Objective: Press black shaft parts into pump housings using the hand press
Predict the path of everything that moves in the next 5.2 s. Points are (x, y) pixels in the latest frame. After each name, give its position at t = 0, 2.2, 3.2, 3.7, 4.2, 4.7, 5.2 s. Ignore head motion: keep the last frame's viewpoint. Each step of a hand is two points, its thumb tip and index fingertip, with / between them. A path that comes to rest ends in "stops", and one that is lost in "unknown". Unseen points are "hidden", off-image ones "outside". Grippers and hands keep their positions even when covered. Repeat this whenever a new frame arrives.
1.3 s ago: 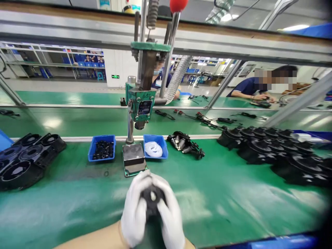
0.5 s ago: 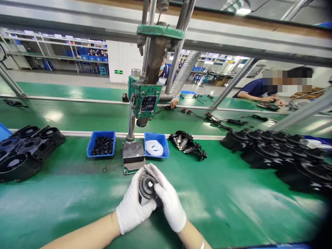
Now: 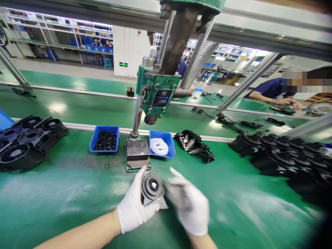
white sealing ring: hidden hidden hidden (157, 144) (162, 142) (163, 142) (153, 181)
left hand: (159, 203)/(145, 166) (145, 127)/(137, 122) (140, 158)/(146, 139) (141, 158)/(146, 139) (143, 160)/(147, 140) (150, 156)/(153, 137) (147, 182)/(147, 183)
right hand: (180, 181)/(171, 179) (160, 138)/(159, 140) (158, 144)/(159, 142) (158, 143)/(161, 142) (162, 137)/(161, 138) (168, 143)/(167, 148) (161, 180)/(159, 184)

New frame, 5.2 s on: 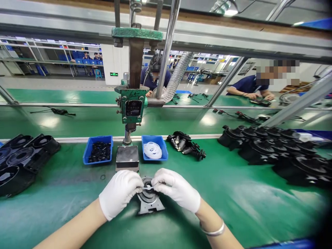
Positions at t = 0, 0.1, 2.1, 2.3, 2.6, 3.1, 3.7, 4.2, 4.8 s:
black pump housing with fitted rotor: (149, 196) (149, 196) (149, 196) (149, 196) (149, 196) (148, 197) (134, 196) (135, 196) (137, 197)
black pump cover with spout: hidden hidden hidden hidden outside (296, 232) (175, 204) (160, 194) (162, 186)
right hand: (154, 184)/(153, 189) (150, 200)/(154, 188) outside outside outside (305, 238)/(289, 228) (189, 205)/(194, 188) (166, 205)/(164, 171) (162, 186)/(159, 176)

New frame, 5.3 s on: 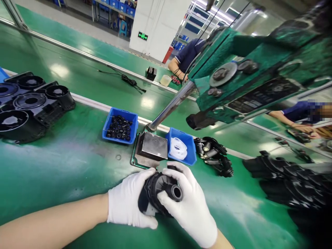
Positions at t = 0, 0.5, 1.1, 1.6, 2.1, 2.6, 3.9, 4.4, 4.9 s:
black pump housing with fitted rotor: (150, 195) (151, 198) (152, 202) (159, 179) (165, 145) (165, 142) (167, 148) (146, 195) (138, 190)
black pump cover with spout: (166, 192) (160, 189) (164, 193) (187, 186) (189, 142) (190, 141) (199, 151) (170, 206) (158, 194)
left hand: (156, 227)/(158, 172) (158, 227)/(159, 176) (154, 218)/(166, 178) (161, 196)/(173, 156) (173, 158)/(175, 124) (172, 157)/(172, 122) (175, 176)/(168, 127) (139, 198)/(152, 174) (130, 213)/(146, 165)
right hand: (162, 189)/(163, 175) (158, 188)/(160, 173) (158, 189)/(161, 164) outside/(322, 124) unknown

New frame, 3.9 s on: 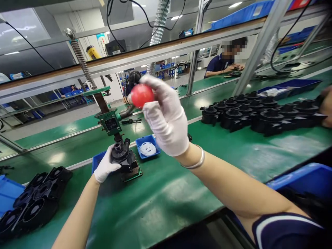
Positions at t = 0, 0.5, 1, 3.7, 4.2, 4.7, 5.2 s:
black pump housing with fitted rotor: (121, 156) (132, 191) (130, 193) (211, 156) (260, 126) (254, 126) (254, 126)
black pump cover with spout: (120, 149) (133, 183) (131, 184) (209, 149) (261, 117) (255, 118) (255, 118)
rotor shaft with black impeller: hidden hidden hidden hidden hidden (183, 136) (198, 150)
left hand: (123, 166)/(118, 146) (127, 197)/(129, 177) (131, 215)/(127, 175) (177, 182)/(184, 173) (180, 180)/(189, 177) (184, 184)/(191, 179) (189, 188)/(190, 178)

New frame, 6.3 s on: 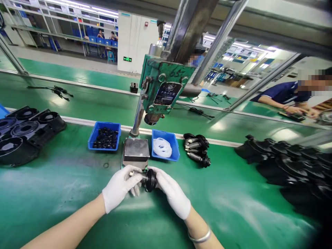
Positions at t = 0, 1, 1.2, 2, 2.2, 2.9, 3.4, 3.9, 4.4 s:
rotor shaft with black impeller: (146, 179) (148, 179) (149, 183) (150, 186) (158, 180) (164, 178) (163, 176) (166, 175) (177, 169)
small black cap: hidden hidden hidden hidden hidden hidden hidden (113, 142) (123, 152)
left hand: (143, 173)/(142, 173) (144, 176)/(141, 174) (144, 182)/(142, 177) (146, 187)/(146, 181) (142, 177)/(146, 171) (100, 132)/(103, 129) (113, 145)/(110, 142) (116, 142)/(115, 139) (183, 192)/(175, 187)
right hand: (157, 173)/(148, 169) (159, 176)/(154, 166) (155, 187)/(154, 175) (155, 192)/(158, 183) (162, 185)/(164, 176) (173, 180)/(167, 172) (169, 178)/(166, 171) (173, 178)/(172, 171) (180, 179)/(187, 170)

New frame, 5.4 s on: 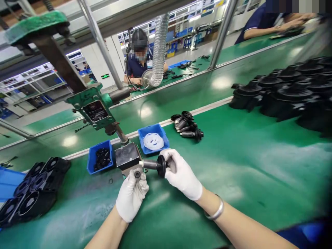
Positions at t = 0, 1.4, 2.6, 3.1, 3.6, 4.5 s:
rotor shaft with black impeller: (157, 165) (150, 175) (157, 166) (154, 171) (158, 170) (144, 209)
small black cap: (137, 174) (134, 175) (142, 161) (139, 167) (144, 165) hidden
black pump housing: hidden hidden (13, 211) (85, 214) (119, 205) (113, 219)
left hand: (134, 171)/(140, 171) (136, 178)/(131, 160) (37, 205)/(37, 194) (87, 212)/(87, 205) (124, 208)/(126, 203) (107, 214)/(112, 202)
right hand: (167, 170)/(166, 161) (163, 184)/(158, 175) (162, 171)/(164, 164) (157, 174)/(163, 166) (163, 174)/(167, 165) (155, 217)/(151, 202)

